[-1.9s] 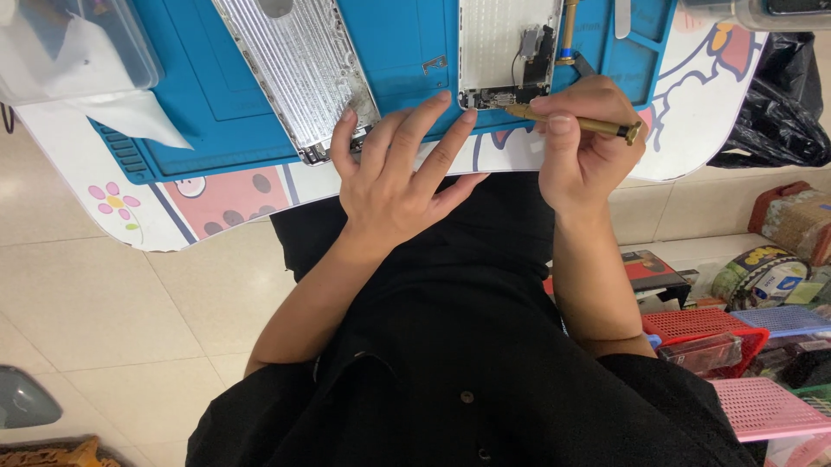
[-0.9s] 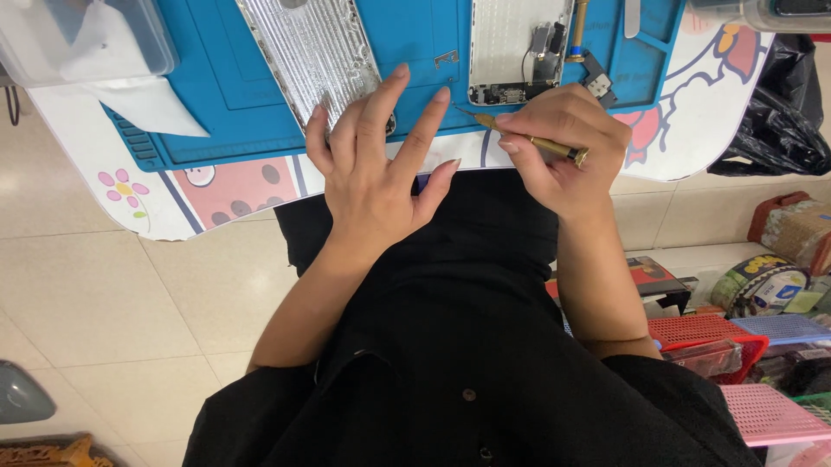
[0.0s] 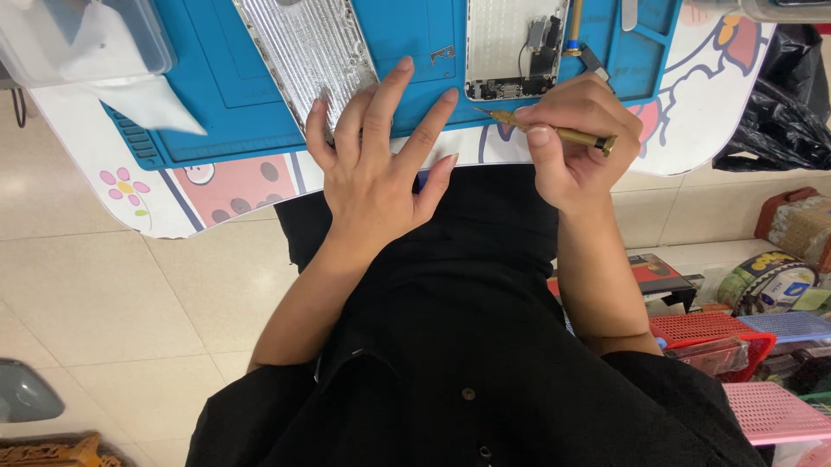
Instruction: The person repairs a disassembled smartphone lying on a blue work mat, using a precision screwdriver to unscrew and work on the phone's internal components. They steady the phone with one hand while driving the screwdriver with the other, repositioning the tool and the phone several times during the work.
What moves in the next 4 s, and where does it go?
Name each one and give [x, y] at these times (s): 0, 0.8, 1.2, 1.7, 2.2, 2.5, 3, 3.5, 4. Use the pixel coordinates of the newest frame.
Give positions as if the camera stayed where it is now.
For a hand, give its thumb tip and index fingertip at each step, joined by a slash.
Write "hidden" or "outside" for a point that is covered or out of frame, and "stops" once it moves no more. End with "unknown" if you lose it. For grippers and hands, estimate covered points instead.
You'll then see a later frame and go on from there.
gold precision screwdriver: [551, 130] [551, 130] [578, 113] [573, 98] [574, 99] [565, 98] [533, 89] [528, 98] [506, 98]
left hand: [453, 152]/[450, 98] [449, 156]/[439, 94] [486, 166]/[469, 103] [495, 160]/[476, 93] [496, 159]/[477, 93] [496, 161]/[478, 95] [492, 165]/[478, 102] stops
right hand: [532, 122]/[532, 112] [532, 120]/[532, 113] [576, 107]/[556, 94] [558, 85]/[552, 84] [555, 89]/[554, 86] [542, 82]/[544, 86] [496, 101]/[509, 82] [509, 106]/[515, 85] [503, 97]/[487, 57]

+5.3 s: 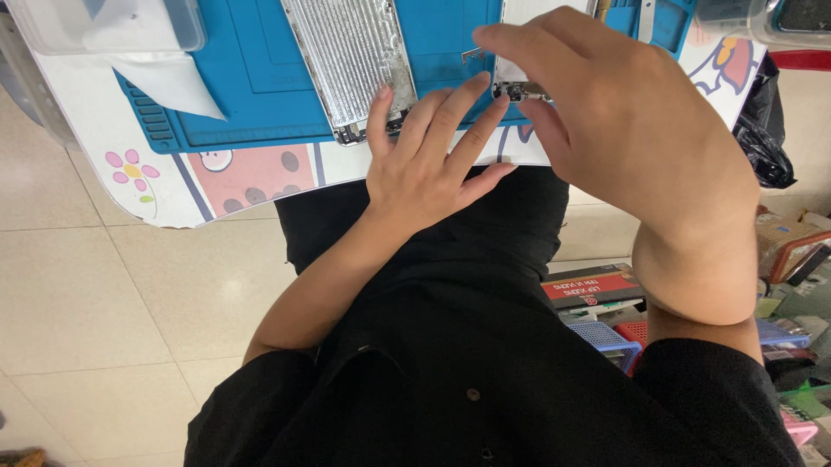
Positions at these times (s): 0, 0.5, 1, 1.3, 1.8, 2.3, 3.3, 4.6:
gold precision screwdriver: [540, 91] [547, 85] [537, 88] [557, 93] [557, 88] [605, 74] [610, 89] [562, 96]
left hand: [507, 160]/[495, 100] [504, 160]/[495, 101] [506, 159]/[496, 99] [506, 159]/[496, 99] [505, 158]/[497, 96] [504, 157]/[496, 97] [514, 153]/[505, 92] [479, 150]/[481, 97]
right hand: [532, 102]/[493, 42] [545, 71]/[519, 23] [534, 86]/[491, 45] [568, 104]/[517, 56] [554, 64]/[575, 28] [598, 97]/[607, 69] [643, 102]/[609, 77] [574, 92]/[550, 83]

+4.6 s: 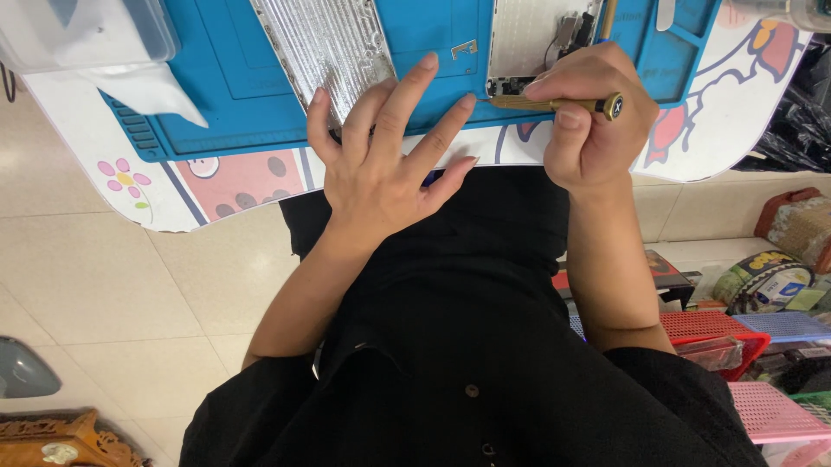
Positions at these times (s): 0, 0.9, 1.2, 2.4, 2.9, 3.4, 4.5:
gold precision screwdriver: [553, 104] [558, 95] [554, 92] stops
left hand: [468, 156]/[468, 101] [466, 157]/[455, 89] [470, 163]/[465, 96] [477, 168]/[472, 107] [471, 162]/[461, 88] [463, 154]/[462, 95] [471, 155]/[469, 91]
right hand: [564, 102]/[543, 86] [573, 90]/[550, 79] [568, 89]/[548, 75] [570, 86]/[551, 72] [564, 85]/[548, 69] [574, 87]/[552, 69] [577, 80]/[556, 70]

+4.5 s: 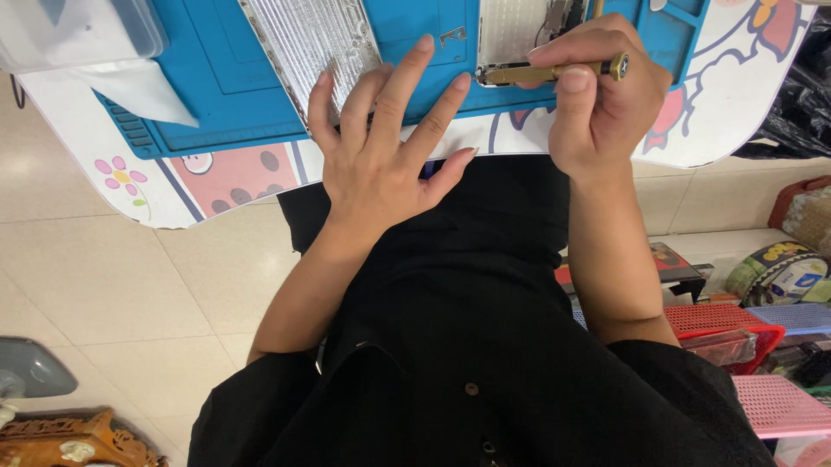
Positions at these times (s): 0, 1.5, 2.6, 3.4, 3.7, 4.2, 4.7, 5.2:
gold precision screwdriver: [553, 73] [574, 74] [555, 72] [507, 86] [503, 87] [526, 79] [551, 82] [566, 89]
left hand: [468, 147]/[463, 80] [497, 169]/[480, 89] [483, 165]/[475, 96] [480, 165]/[470, 98] [479, 164]/[469, 98] [481, 163]/[471, 96] [483, 165]/[477, 97] [487, 164]/[480, 95]
right hand: [572, 64]/[552, 56] [593, 83]/[564, 59] [540, 72]/[562, 74] [514, 100]/[504, 69] [511, 98]/[506, 72] [506, 100]/[519, 54] [531, 83]/[534, 63] [579, 103]/[575, 83]

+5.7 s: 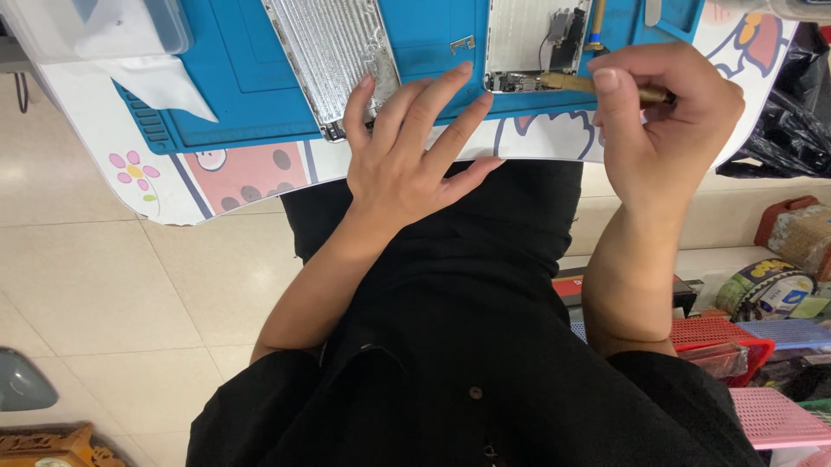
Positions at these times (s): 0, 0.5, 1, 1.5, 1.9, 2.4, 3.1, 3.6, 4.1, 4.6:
gold precision screwdriver: [601, 87] [592, 77] [583, 76] [575, 78] [583, 79] [583, 75] [582, 79] [582, 80] [596, 80] [666, 131]
left hand: [492, 155]/[483, 96] [492, 153]/[482, 98] [493, 151]/[482, 94] [493, 149]/[482, 94] [492, 149]/[482, 94] [484, 141]/[435, 73] [471, 128]/[460, 91] [469, 129]/[464, 92] [470, 133]/[466, 104] [474, 139]/[466, 106]
right hand: [605, 63]/[612, 66] [605, 74]/[587, 65] [589, 72]/[580, 66] [584, 78]/[573, 66] [594, 76]/[579, 69] [589, 73]/[580, 63] [586, 75]/[577, 69] [588, 75]/[577, 69] [609, 81]/[594, 67] [699, 144]/[648, 117]

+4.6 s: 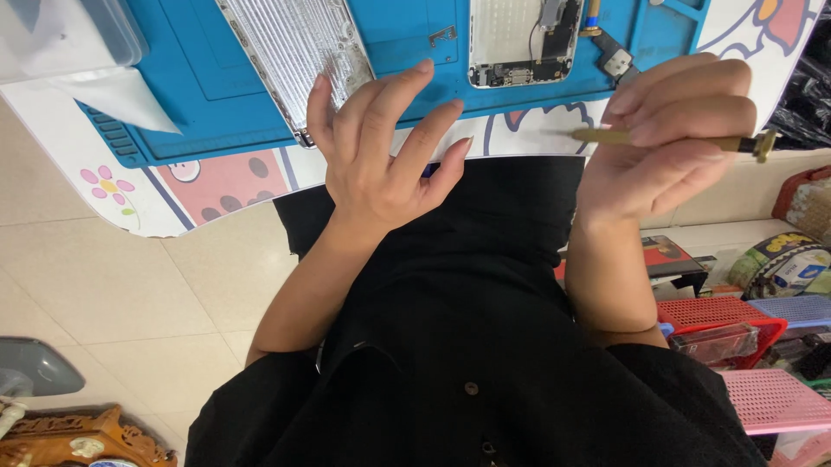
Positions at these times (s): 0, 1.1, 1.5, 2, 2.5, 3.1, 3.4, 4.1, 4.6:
gold precision screwdriver: [670, 140] [513, 85] [519, 83] [532, 83] [539, 80] [533, 86] [534, 103] [499, 167] [493, 182]
left hand: [462, 141]/[452, 107] [447, 148]/[438, 103] [436, 145]/[444, 107] [439, 142]/[442, 96] [442, 141]/[447, 102] [442, 140]/[442, 100] [438, 140]/[442, 102] [463, 203]/[453, 183] [471, 194]/[457, 180]
right hand: [706, 160]/[651, 121] [507, 92]/[520, 81] [506, 94]/[517, 75] [514, 92]/[525, 77] [521, 92]/[533, 72] [516, 94]/[527, 85] [502, 116]/[511, 107] [470, 183]/[465, 174] [472, 181]/[468, 167]

